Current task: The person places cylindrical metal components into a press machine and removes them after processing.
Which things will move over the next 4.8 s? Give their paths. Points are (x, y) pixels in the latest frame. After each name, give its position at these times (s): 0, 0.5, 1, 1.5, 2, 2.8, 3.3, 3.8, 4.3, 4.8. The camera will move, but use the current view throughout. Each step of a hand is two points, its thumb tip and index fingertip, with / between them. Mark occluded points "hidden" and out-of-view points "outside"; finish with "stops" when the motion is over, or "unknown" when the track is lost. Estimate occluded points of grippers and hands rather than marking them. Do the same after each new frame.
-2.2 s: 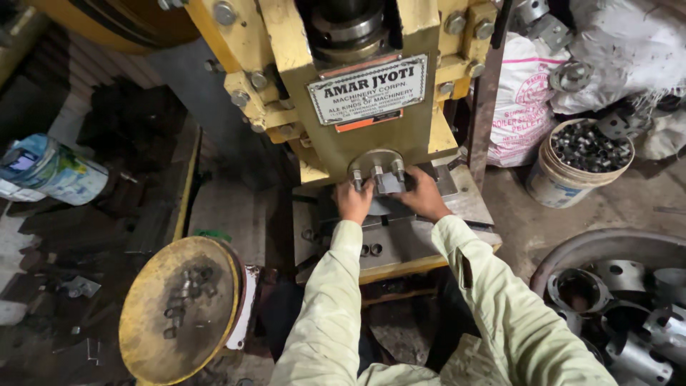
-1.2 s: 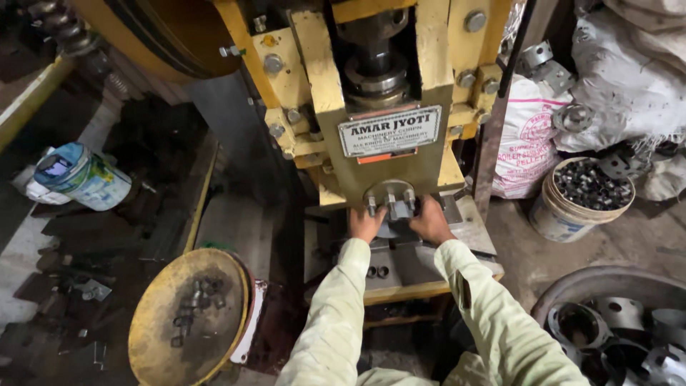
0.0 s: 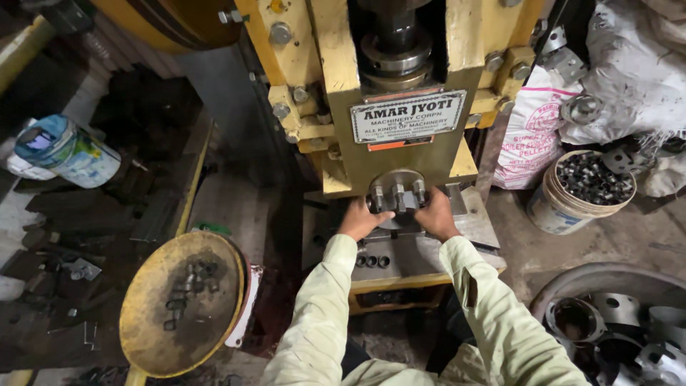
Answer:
perforated metal cylinder: (401, 207) (399, 208) (400, 208) (401, 208) (384, 286) (395, 305) (400, 304) (404, 301) (414, 302) (415, 300)
small metal bushing: (374, 203) (373, 203) (372, 205) (372, 201) (361, 268) (368, 287) (375, 286) (377, 283) (390, 283) (389, 284)
left hand: (392, 216)/(370, 188) (391, 214)/(367, 184) (391, 214)/(376, 191) (387, 215)/(377, 191) (251, 270)/(240, 266) (225, 315)/(187, 292) (204, 311)/(200, 308) (279, 328)/(260, 311) (225, 341)/(232, 337) (225, 327)/(234, 322)
right hand: (412, 208)/(420, 195) (412, 209)/(419, 193) (414, 209)/(420, 196) (407, 214)/(421, 189) (393, 306)/(406, 273) (404, 332)/(412, 294) (410, 332)/(420, 293) (417, 328)/(426, 288) (424, 326)/(435, 291) (427, 321)/(435, 290)

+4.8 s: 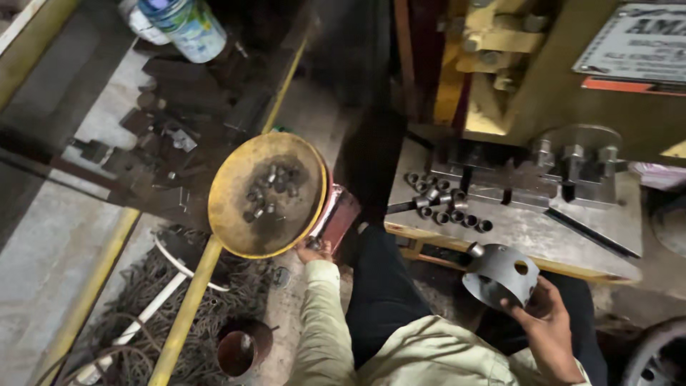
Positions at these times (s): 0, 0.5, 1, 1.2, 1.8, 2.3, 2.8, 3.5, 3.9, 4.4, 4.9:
perforated metal cylinder: (501, 278) (492, 277) (489, 277) (493, 280) (511, 225) (526, 176) (518, 170) (517, 171) (527, 169) (518, 164) (518, 166)
round yellow pan of bushings: (268, 195) (280, 208) (296, 213) stops
red stool: (338, 219) (346, 219) (358, 219) (360, 222) (368, 240) stops
small metal bushing: hidden hidden (355, 256) (358, 258) (476, 212) (486, 161) hidden hidden hidden hidden hidden
left hand: (294, 234)/(302, 232) (315, 239)/(315, 242) (343, 241)/(344, 244) (350, 243)/(353, 247) (493, 219)/(491, 199) (515, 164)/(497, 152) (504, 156)/(485, 149) (506, 156)/(495, 147) (514, 154)/(501, 142) (506, 149)/(483, 151) (501, 152)/(484, 151)
right hand: (508, 303)/(528, 275) (497, 302)/(519, 275) (495, 303)/(516, 276) (497, 305)/(520, 278) (525, 255)/(545, 212) (531, 190)/(546, 168) (531, 183)/(549, 159) (533, 179)/(548, 158) (525, 176)/(551, 153) (521, 178)/(545, 156) (529, 177)/(552, 158)

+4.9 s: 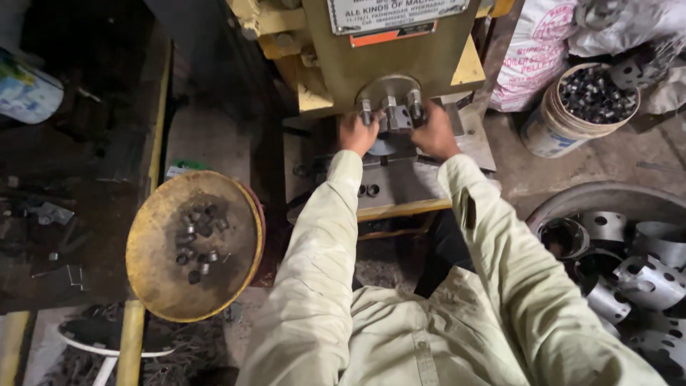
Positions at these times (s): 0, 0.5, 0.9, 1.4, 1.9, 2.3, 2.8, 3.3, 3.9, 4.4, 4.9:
perforated metal cylinder: (392, 124) (393, 123) (393, 122) (391, 125) (391, 126) (392, 126) (382, 209) (364, 230) (391, 222) (401, 223) (393, 181)
small metal bushing: hidden hidden hidden (354, 125) (353, 126) (356, 125) (354, 201) (402, 216) (423, 231) (432, 232) (428, 178)
small metal bushing: hidden hidden hidden hidden hidden hidden hidden hidden (345, 219) (380, 222) (358, 177)
left hand: (377, 116)/(364, 120) (382, 112)/(369, 111) (383, 113)/(369, 119) (375, 141)/(357, 106) (373, 141)/(358, 108) (369, 145)/(351, 114) (244, 215)/(227, 205) (223, 264)/(211, 253) (351, 229)/(345, 211) (403, 227)/(395, 205) (378, 173)/(370, 159)
right hand: (399, 131)/(411, 108) (399, 129)/(413, 109) (401, 128)/(411, 108) (402, 130)/(412, 108) (402, 131)/(414, 110) (399, 138)/(410, 110) (402, 228)/(407, 187) (397, 252)/(377, 232) (407, 248)/(406, 202) (413, 247)/(416, 199) (408, 195)/(408, 152)

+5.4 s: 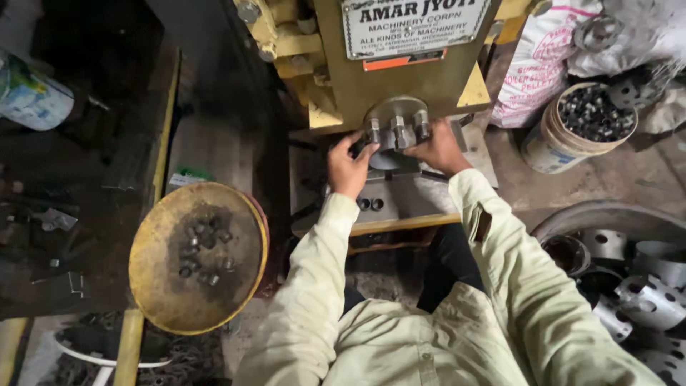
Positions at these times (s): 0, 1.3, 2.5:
left hand: (375, 146)/(363, 138) (381, 136)/(360, 125) (388, 158)/(364, 121)

